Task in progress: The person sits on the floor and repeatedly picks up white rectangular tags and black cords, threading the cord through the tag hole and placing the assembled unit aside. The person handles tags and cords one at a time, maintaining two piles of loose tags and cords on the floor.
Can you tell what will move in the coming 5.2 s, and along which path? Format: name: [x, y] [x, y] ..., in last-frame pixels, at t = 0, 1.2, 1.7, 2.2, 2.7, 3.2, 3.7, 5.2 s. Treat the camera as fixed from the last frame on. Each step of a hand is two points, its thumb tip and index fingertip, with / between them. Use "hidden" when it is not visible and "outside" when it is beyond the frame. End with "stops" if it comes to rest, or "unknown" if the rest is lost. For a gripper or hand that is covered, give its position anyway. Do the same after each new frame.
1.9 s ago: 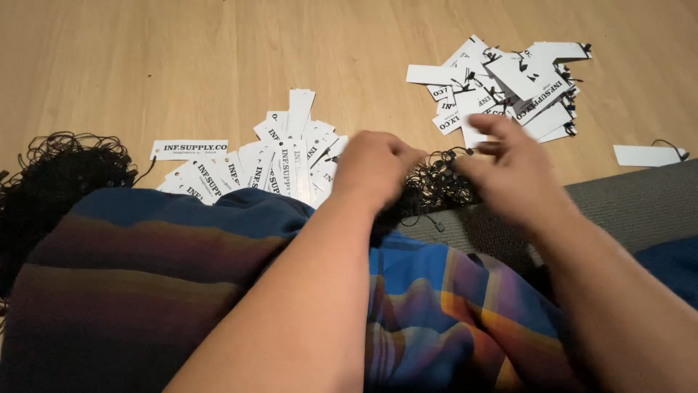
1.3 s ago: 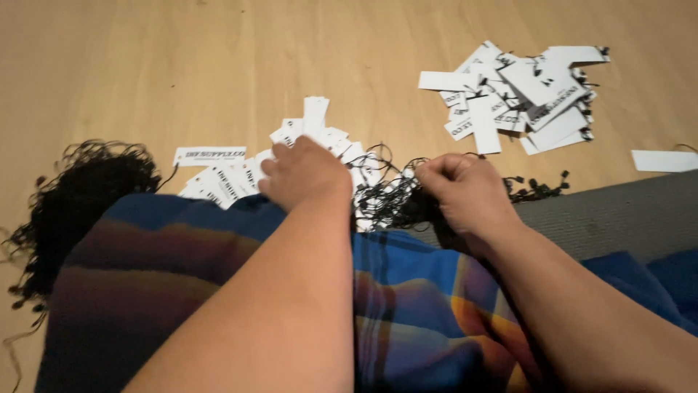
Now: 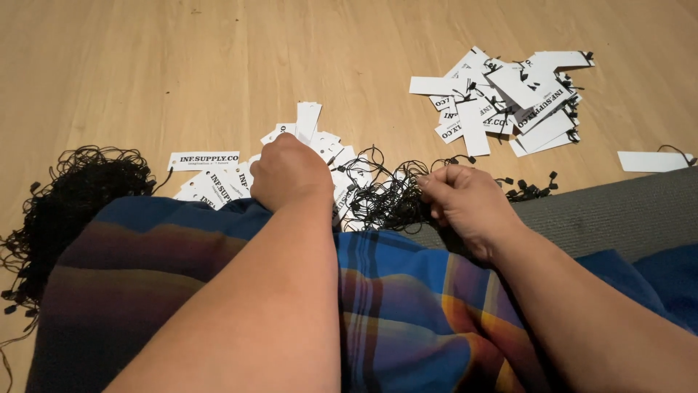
white paper tag: hidden [377, 148] [421, 155] [421, 158] [421, 153] [435, 147] hidden [424, 153]
black cord with plastic clasp: [421, 182] [428, 167] [431, 148] [434, 150] [434, 144] [432, 167] [447, 168] [428, 149]
left hand: [295, 160]/[296, 158] [360, 142]/[366, 134] [413, 166]/[426, 148] [412, 172]/[431, 160] [413, 167]/[431, 149] [407, 173]/[429, 163] [426, 163]/[434, 177] [417, 157]/[418, 171]
right hand: [423, 183]/[424, 190] [429, 167]/[427, 173] [437, 147]/[437, 150] [439, 147]/[437, 153] [443, 146]/[441, 152] [445, 136]/[440, 150] [444, 158]/[447, 165] [434, 150]/[428, 165]

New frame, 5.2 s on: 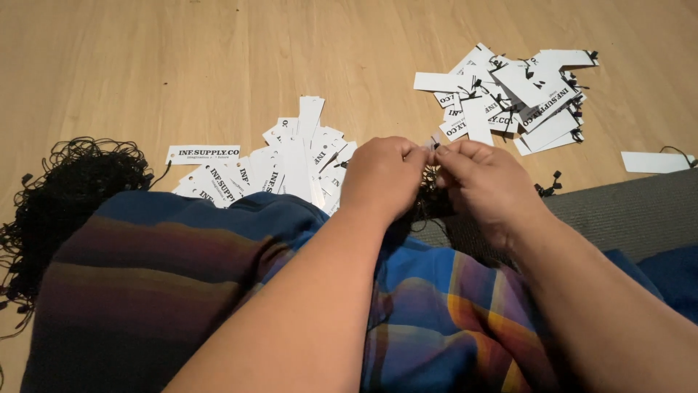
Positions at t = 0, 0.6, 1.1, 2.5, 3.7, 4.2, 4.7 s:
white paper tag: [430, 150] [424, 159] [432, 151] [422, 147] [426, 168] [424, 169] [414, 207]
black cord with plastic clasp: [433, 146] [444, 130] [447, 136] [436, 131] [435, 133] [432, 138] hidden
left hand: [422, 154]/[423, 168] [420, 143]/[425, 142] [432, 165]/[435, 151] [424, 145]/[427, 146] [430, 151]/[441, 148] [426, 154]/[424, 142] [422, 143]/[431, 162]
right hand: [439, 147]/[433, 163] [452, 138]/[452, 141] [451, 137]/[453, 144] [446, 149]/[446, 153] [446, 144]/[444, 142] [440, 146]/[441, 148] [408, 158]/[407, 160]

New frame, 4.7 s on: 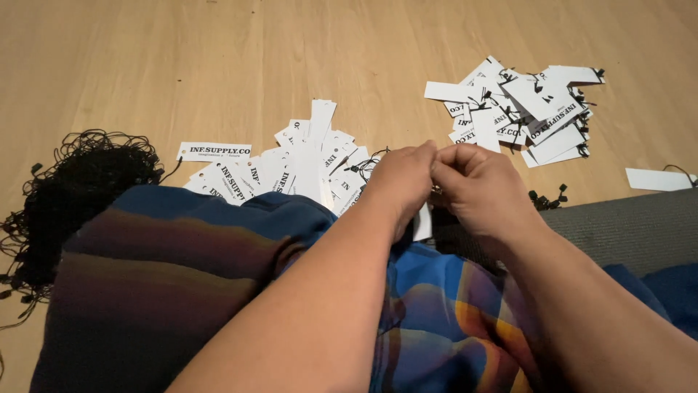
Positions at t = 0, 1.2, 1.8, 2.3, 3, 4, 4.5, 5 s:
white paper tag: [422, 213] [406, 170] [497, 118] stops
black cord with plastic clasp: hidden [382, 120] [508, 78] [499, 94] stops
black cord with plastic clasp: hidden hidden hidden [436, 187] [447, 166] [480, 159] [434, 177] [436, 190]
left hand: [433, 150]/[439, 170] [393, 124]/[399, 122] [380, 181]/[379, 169] [434, 202]/[441, 184] [453, 169]/[455, 166] [405, 165]/[411, 179] [424, 174]/[429, 183] [369, 159]/[373, 166]
right hand: [417, 165]/[417, 166] [428, 174]/[431, 179] [499, 144]/[504, 153] [444, 192]/[437, 195] [460, 161]/[459, 167] [547, 166]/[551, 165] [443, 178]/[427, 167] [433, 192]/[431, 189]

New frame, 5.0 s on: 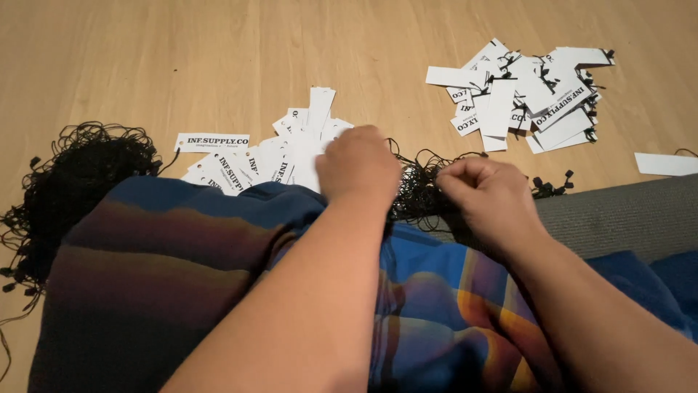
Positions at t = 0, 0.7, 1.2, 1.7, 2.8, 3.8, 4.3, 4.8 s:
white paper tag: [305, 160] [374, 154] [431, 148] [444, 143] [448, 149] [441, 154] [427, 154] [444, 145]
black cord with plastic clasp: [440, 178] [433, 185] [467, 131] [460, 130] [450, 158] [468, 136] [448, 117] [467, 115]
left hand: [370, 147]/[374, 154] [312, 162]/[300, 150] [426, 156]/[435, 143] [449, 140]/[435, 161] [427, 165]/[445, 146] [439, 160]/[449, 127] [424, 164]/[445, 133] [466, 153]/[454, 139]
right hand: [436, 179]/[435, 176] [438, 183]/[436, 181] [471, 137]/[470, 134] [457, 140]/[460, 136] [456, 152]/[450, 156] [492, 146]/[486, 152] [493, 171]/[484, 158] [460, 132]/[466, 138]

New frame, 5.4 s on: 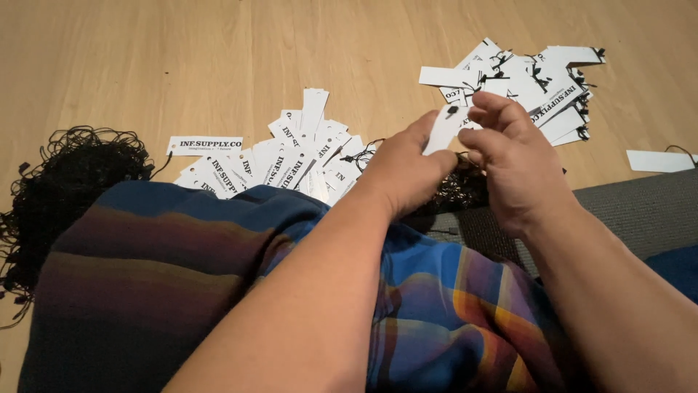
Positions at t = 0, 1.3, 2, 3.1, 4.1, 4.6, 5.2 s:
white paper tag: [442, 134] [440, 145] [435, 158] [438, 168] [425, 174] [421, 186] [431, 172]
black cord with plastic clasp: [455, 111] [458, 114] [447, 122] [441, 128] [434, 132] [434, 160] [438, 133]
left hand: [455, 157]/[442, 111] [434, 154]/[426, 135] [439, 138]/[448, 143] [451, 155]/[461, 154] [422, 127]/[427, 136] [436, 131]/[452, 142] [441, 140]/[441, 137]
right hand: [459, 133]/[470, 101] [462, 122]/[471, 123] [449, 134]/[455, 137] [438, 129]/[450, 139] [431, 140]/[439, 146] [419, 140]/[419, 144] [454, 136]/[449, 135]

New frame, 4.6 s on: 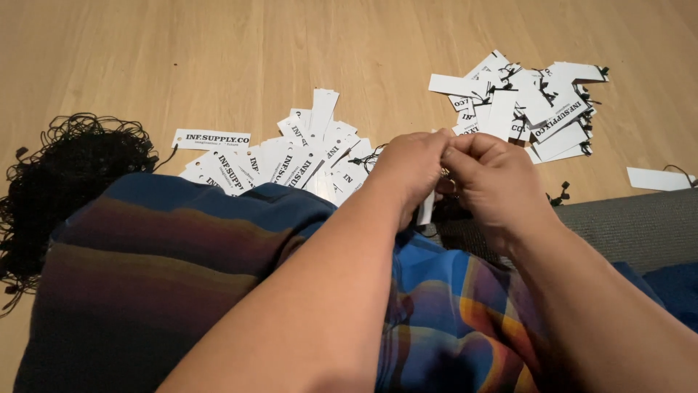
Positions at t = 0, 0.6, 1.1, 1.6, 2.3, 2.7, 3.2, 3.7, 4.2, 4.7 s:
white paper tag: [431, 192] [440, 179] [447, 154] [440, 167] [451, 166] [449, 159] [443, 167] [438, 176] [447, 158] [435, 157]
black cord with plastic clasp: [445, 167] [450, 140] [456, 139] [453, 131] [462, 128] [461, 121] [457, 126] [452, 131] [454, 140] [434, 128]
left hand: [449, 138]/[463, 150] [453, 148]/[451, 145] [453, 139]/[449, 139] [440, 140]/[446, 139] [458, 141]/[461, 142] [450, 132]/[464, 138] [469, 118]/[471, 149] [441, 146]/[451, 159] [454, 119]/[455, 142] [439, 153]/[439, 170]
right hand: [433, 146]/[432, 150] [467, 145]/[462, 143] [468, 147]/[463, 144] [467, 144]/[463, 143] [468, 137]/[469, 135] [473, 131]/[481, 136] [467, 130]/[473, 134] [454, 144]/[452, 151] [455, 147]/[464, 155] [459, 145]/[461, 149]

